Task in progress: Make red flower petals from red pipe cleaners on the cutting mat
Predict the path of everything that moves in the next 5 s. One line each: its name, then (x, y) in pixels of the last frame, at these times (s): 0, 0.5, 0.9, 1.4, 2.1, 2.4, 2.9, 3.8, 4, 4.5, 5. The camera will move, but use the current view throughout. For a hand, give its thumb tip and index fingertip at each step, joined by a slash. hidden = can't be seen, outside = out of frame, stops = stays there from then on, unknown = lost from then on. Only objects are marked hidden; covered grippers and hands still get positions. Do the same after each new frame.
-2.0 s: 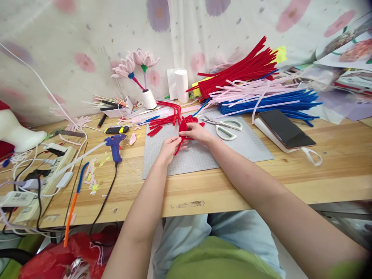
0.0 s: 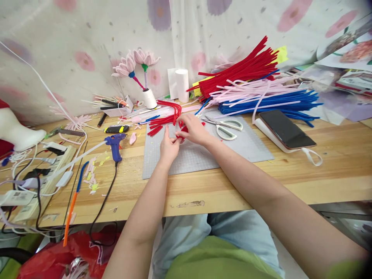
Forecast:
red pipe cleaner petal: (182, 135) (181, 128) (181, 128) (186, 128) (180, 126) (178, 125) (171, 126) (182, 127) (181, 126) (178, 127) (178, 127)
left hand: (182, 138)/(167, 127) (180, 136)/(180, 135) (179, 135)/(179, 135) (183, 137)/(185, 137) (177, 133)/(178, 130) (178, 135)/(181, 134) (174, 134)/(175, 136) (182, 138)/(187, 139) (182, 138)/(185, 138) (182, 137)/(180, 138) (182, 137)/(184, 138)
right hand: (178, 130)/(180, 124) (180, 130)/(182, 130) (180, 130)/(182, 129) (187, 132)/(180, 126) (179, 133)/(180, 135) (179, 135)/(182, 136) (177, 135)/(179, 138) (180, 135)/(181, 128) (181, 133)/(180, 128) (178, 136)/(179, 132) (180, 136)/(181, 131)

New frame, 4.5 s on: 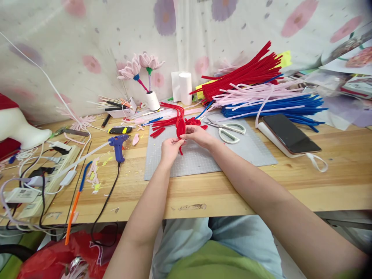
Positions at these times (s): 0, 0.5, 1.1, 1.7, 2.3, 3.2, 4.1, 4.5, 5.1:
red pipe cleaner petal: (181, 129) (180, 129) (181, 129) (180, 130) (180, 129) (185, 127) (167, 133) (165, 133) (170, 135)
white-handled scissors: (227, 130) (227, 130) (227, 130) (227, 130) (227, 130) (227, 130) (227, 130) (225, 129) (219, 125)
left hand: (184, 139)/(183, 140) (184, 139)/(187, 140) (185, 140)/(182, 140) (186, 139)/(182, 137) (184, 137)/(184, 139) (183, 136)/(187, 137) (178, 135)/(176, 135) (174, 135)/(173, 134) (170, 134)/(172, 133)
right hand: (181, 138)/(182, 134) (182, 138)/(184, 133) (179, 137)/(181, 129) (180, 136)/(183, 131) (180, 133)/(183, 130) (184, 132)/(185, 129) (198, 124)/(199, 122) (223, 133)/(227, 125) (216, 130)/(218, 121)

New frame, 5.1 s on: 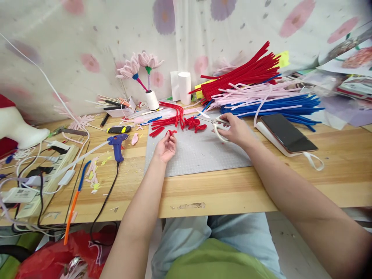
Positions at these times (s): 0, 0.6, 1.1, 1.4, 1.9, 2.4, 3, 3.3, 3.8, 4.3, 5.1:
white-handled scissors: (217, 125) (199, 136) (197, 134) (198, 135) (199, 136) (199, 135) (199, 137) (200, 134) (224, 124) (223, 124) (207, 141)
left hand: (169, 134)/(171, 133) (169, 134)/(172, 131) (170, 133)/(172, 132) (172, 134)/(174, 133) (173, 134)/(174, 133) (173, 134)/(174, 134) (174, 136)/(175, 134) (173, 134)/(174, 133) (177, 133)/(173, 134) (177, 134)/(175, 133) (173, 137)/(171, 132)
right hand: (215, 129)/(217, 120) (201, 141)/(202, 134) (197, 141)/(199, 134) (198, 141)/(200, 134) (198, 141)/(201, 136) (199, 140)/(200, 135) (200, 141)/(202, 138) (201, 139)/(202, 133) (223, 128)/(227, 124) (222, 127)/(226, 122) (205, 148)/(208, 149)

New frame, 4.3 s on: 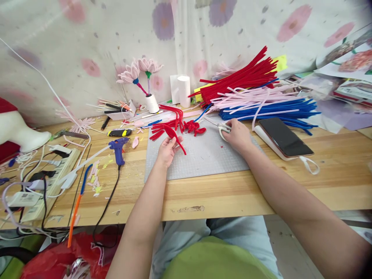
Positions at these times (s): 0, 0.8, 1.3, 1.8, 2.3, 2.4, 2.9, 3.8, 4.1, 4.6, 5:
white-handled scissors: (222, 128) (206, 146) stops
right hand: (222, 130)/(225, 125) (204, 152)/(208, 153) stops

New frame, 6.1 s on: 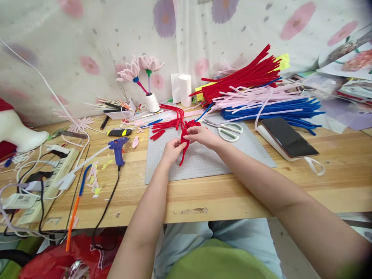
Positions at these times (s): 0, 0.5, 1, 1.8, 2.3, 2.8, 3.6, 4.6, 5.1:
red pipe cleaner petal: (185, 138) (186, 143) (185, 144) (185, 142) (182, 151) (181, 148) (185, 139) (187, 140) (188, 139)
left hand: (188, 142)/(185, 144) (188, 141)/(185, 146) (186, 140)/(185, 144) (187, 144)/(185, 145) (190, 146)/(187, 148) (188, 145)/(185, 146) (189, 144)/(187, 139) (191, 142)/(192, 145) (191, 141)/(193, 143)
right hand: (183, 137)/(185, 136) (183, 136)/(189, 138) (185, 136)/(192, 138) (186, 134)/(191, 139) (184, 141)/(190, 144) (185, 139)/(189, 142) (187, 131)/(189, 134) (180, 137)/(190, 144) (183, 133)/(192, 141)

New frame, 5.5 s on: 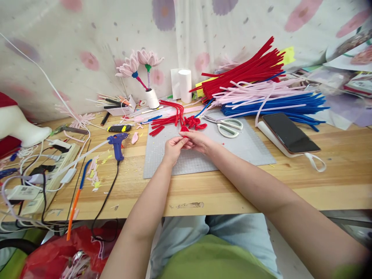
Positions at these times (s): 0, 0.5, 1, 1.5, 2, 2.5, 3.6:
red pipe cleaner petal: (184, 133) (186, 133) (185, 131) (183, 131) (184, 134) (197, 141) (174, 140)
left hand: (189, 138)/(190, 141) (190, 138)/(191, 140) (183, 131)/(185, 136) (181, 133)/(183, 136) (176, 131)/(183, 138) (193, 141)/(192, 143) (177, 133)/(170, 133)
right hand: (178, 132)/(188, 139) (182, 128)/(189, 135) (183, 127)/(187, 129) (184, 131)/(187, 132) (188, 122)/(195, 131) (190, 120)/(193, 130) (178, 136)/(184, 143)

